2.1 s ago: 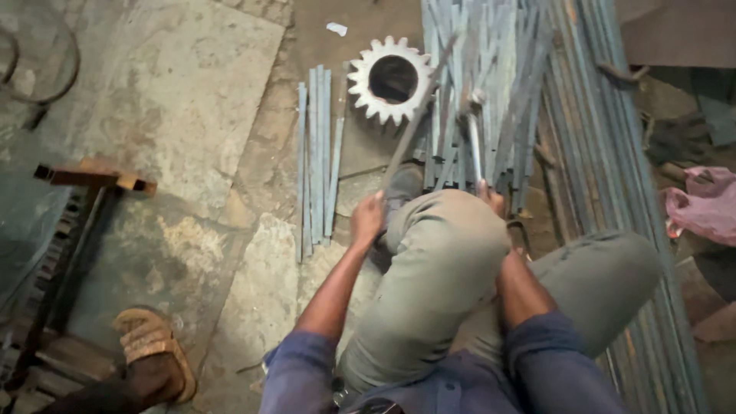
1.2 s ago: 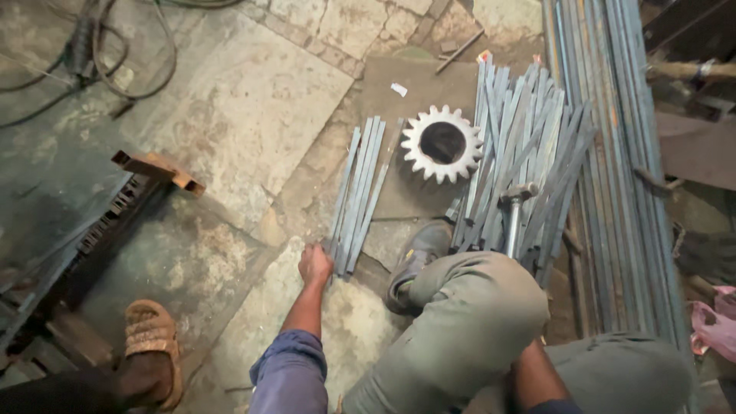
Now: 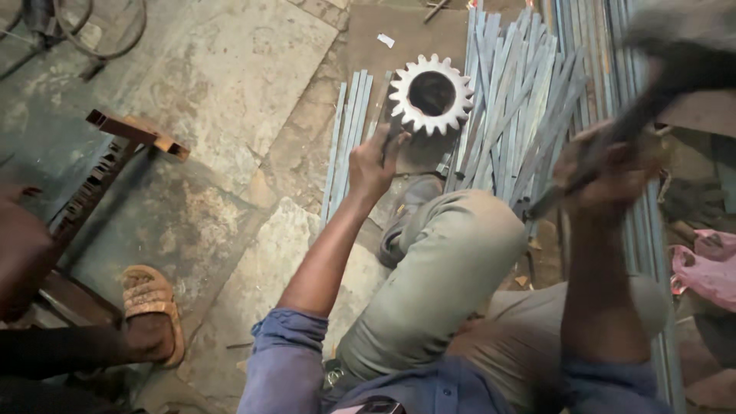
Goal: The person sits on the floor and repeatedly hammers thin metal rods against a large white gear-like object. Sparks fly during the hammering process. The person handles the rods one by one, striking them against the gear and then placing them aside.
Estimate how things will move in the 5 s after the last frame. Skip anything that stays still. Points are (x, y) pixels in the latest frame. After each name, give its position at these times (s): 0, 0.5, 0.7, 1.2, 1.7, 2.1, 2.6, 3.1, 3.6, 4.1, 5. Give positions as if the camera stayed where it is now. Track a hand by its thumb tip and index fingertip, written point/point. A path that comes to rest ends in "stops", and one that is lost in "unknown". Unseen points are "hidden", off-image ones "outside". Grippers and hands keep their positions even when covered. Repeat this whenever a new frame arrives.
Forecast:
metal hammer: (644, 109) (524, 107) (562, 112) (586, 74) (499, 43) (457, 132) (461, 136) (457, 138) (458, 147) (564, 29) (450, 76)
flat metal strip: (394, 124) (407, 129) (402, 111) (411, 147) (406, 146) (407, 152) (427, 77) (424, 34) (405, 73) (409, 79) (373, 112)
left hand: (401, 135)/(399, 126) (401, 149)/(404, 137) (387, 152)/(388, 154) (389, 181)/(394, 195) (389, 182)/(383, 186) (392, 187)/(386, 194) (425, 126)/(429, 123) (423, 56)/(446, 59) (406, 112)/(409, 118) (365, 143)/(364, 141) (328, 172)/(328, 167)
right hand: (628, 141)/(601, 142) (529, 132)/(524, 162) (568, 139)/(542, 162) (549, 102)/(531, 94) (493, 84)/(485, 87) (464, 155)/(462, 160) (460, 178)/(467, 162) (456, 179)/(465, 156) (463, 187)/(461, 192) (529, 92)/(506, 81) (467, 99)/(469, 108)

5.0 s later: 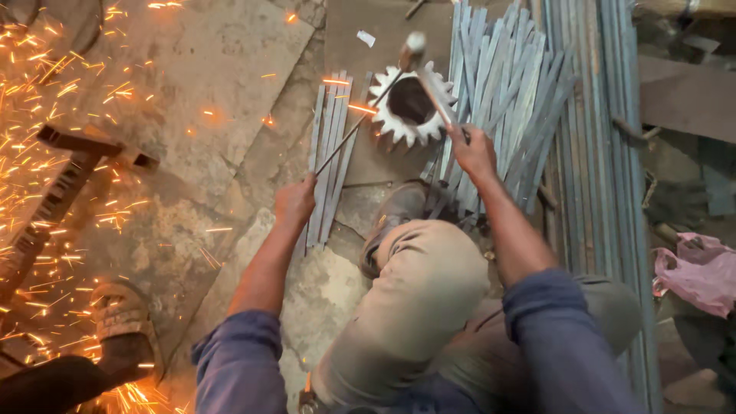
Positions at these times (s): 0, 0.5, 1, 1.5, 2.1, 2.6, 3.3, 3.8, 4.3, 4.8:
metal hammer: (437, 94) (499, 34) (463, 135) (455, 148) (456, 146) (505, 87) (442, 142) (433, 115) (442, 144) (464, 144)
flat metal strip: (358, 124) (362, 126) (378, 122) (432, 49) (422, 60) (410, 72) (400, 120) (435, 89) (425, 82) (405, 88)
left hand: (310, 186)/(311, 181) (306, 190)/(307, 186) (346, 188)/(343, 185) (431, 76)/(451, 82) (422, 83)/(433, 97) (387, 141)/(389, 158) (376, 193)/(377, 207) (434, 124)/(448, 132) (420, 128)/(429, 147) (381, 154)/(368, 155)
right hand: (454, 119)/(456, 127) (487, 73)/(478, 78) (470, 168)/(475, 172) (459, 187)/(457, 193) (463, 189)/(454, 206) (484, 150)/(468, 153) (450, 185)/(448, 197) (452, 189)/(454, 202) (452, 188)/(452, 203) (468, 187)/(461, 207)

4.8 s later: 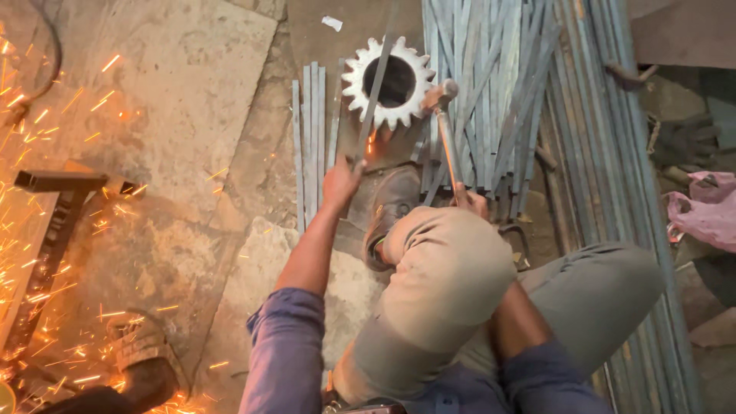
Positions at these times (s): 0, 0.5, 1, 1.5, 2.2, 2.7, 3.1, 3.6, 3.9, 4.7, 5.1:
metal hammer: (447, 140) (502, 97) (468, 97) (453, 138) (446, 140) (450, 149) (451, 152) (451, 153) (449, 150) (451, 138) (457, 144)
flat metal strip: (376, 90) (399, 108) (397, 147) (390, 121) (393, 87) (428, 42) (429, 44) (424, 41) (422, 60) (408, 140) (430, 111)
left hand: (364, 164)/(351, 166) (374, 168)/(371, 169) (367, 211)/(367, 214) (367, 192)/(369, 199) (388, 147)/(392, 154) (422, 73)/(448, 76) (425, 76)/(448, 81) (427, 67)/(464, 64) (422, 78)/(444, 79) (396, 187)/(406, 195) (427, 130)/(444, 142)
right hand: (459, 185)/(455, 206) (497, 162)/(480, 170) (480, 158)/(471, 173) (465, 179)/(465, 195) (459, 181)/(458, 192) (458, 181)/(458, 195) (458, 181)/(458, 195) (458, 181)/(457, 198) (458, 182)/(457, 197) (462, 180)/(463, 197) (465, 179)/(468, 196)

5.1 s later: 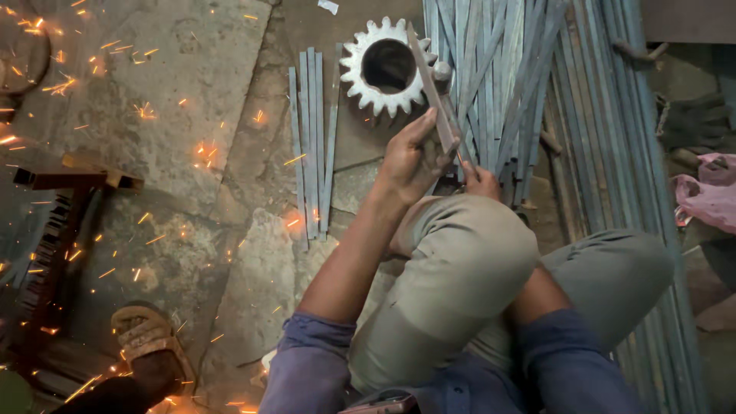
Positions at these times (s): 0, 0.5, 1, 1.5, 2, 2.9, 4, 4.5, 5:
metal hammer: (457, 129) (450, 124) (449, 91) (440, 91) (443, 122) (446, 133) (441, 105) (446, 138) (446, 144)
flat metal strip: (430, 90) (398, 83) (394, 117) (390, 126) (394, 77) (413, 23) (400, 85) (425, 31) (435, 13)
left hand: (428, 110)/(446, 121) (388, 155)/(394, 165) (370, 198)/(371, 204) (365, 210)/(366, 213) (394, 149)/(399, 142) (412, 46)/(431, 52) (386, 174)/(383, 182) (421, 69)/(445, 67) (437, 36)/(454, 52)
right hand: (466, 164)/(469, 180) (464, 166)/(460, 186) (463, 149)/(458, 158) (458, 142)/(455, 149) (459, 161)/(459, 173) (457, 164)/(455, 179) (454, 149)/(453, 161) (456, 166)/(455, 179) (457, 165)/(456, 185)

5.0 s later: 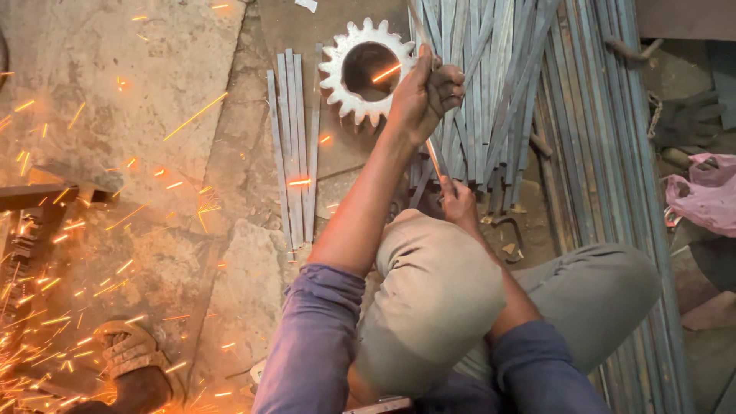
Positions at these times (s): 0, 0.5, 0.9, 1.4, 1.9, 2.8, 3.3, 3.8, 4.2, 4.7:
metal hammer: (434, 155) (440, 127) (441, 109) (435, 125) (434, 137) (448, 88) (422, 119) (425, 136) (429, 141) (428, 126)
flat metal strip: (417, 25) (407, 67) (398, 66) (393, 71) (402, 31) (380, 96) (375, 95) (383, 31) (393, 26) (374, 58)
left hand: (420, 50)/(438, 66) (400, 123)/(407, 129) (383, 130)/(387, 144) (388, 137)/(401, 144) (405, 62)/(421, 68) (362, 187)/(366, 196) (364, 184)/(370, 190) (385, 70)/(411, 60) (393, 51)/(412, 62) (372, 125)/(377, 135)
right hand: (444, 177)/(444, 197) (456, 171)/(447, 192) (452, 161)/(447, 175) (450, 166)/(448, 182) (444, 166)/(446, 183) (455, 148)/(447, 163) (436, 160)/(440, 175) (437, 173)/(441, 185) (438, 175)/(441, 185) (442, 171)/(437, 194)

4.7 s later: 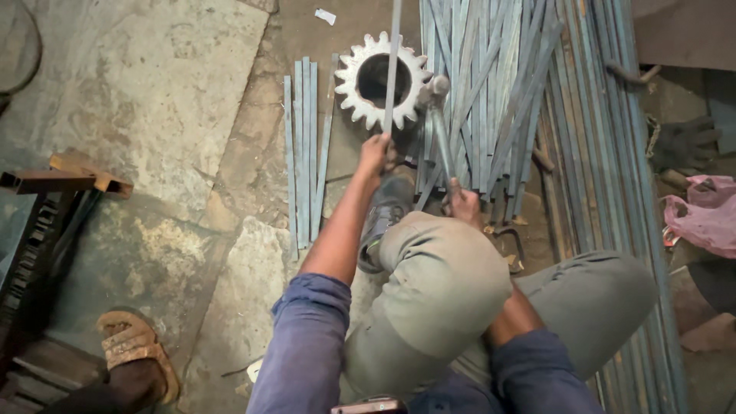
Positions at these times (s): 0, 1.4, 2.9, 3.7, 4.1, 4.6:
metal hammer: (442, 136) (508, 129) (530, 132) (453, 163) (451, 169) (452, 181)
flat metal strip: (392, 69) (417, 113) (448, 69) hidden hidden hidden
flat metal strip: (325, 147) (325, 147) (325, 147) (325, 147) (325, 147) (315, 126)
left hand: (388, 132)/(392, 143) (377, 202)/(371, 197) (342, 143)/(337, 144) (313, 209)/(305, 206) (314, 199)/(309, 195) (306, 180)/(303, 192)
right hand: (454, 180)/(447, 203) (506, 175)/(483, 197) (525, 149)/(495, 161) (446, 190)/(428, 207) stops

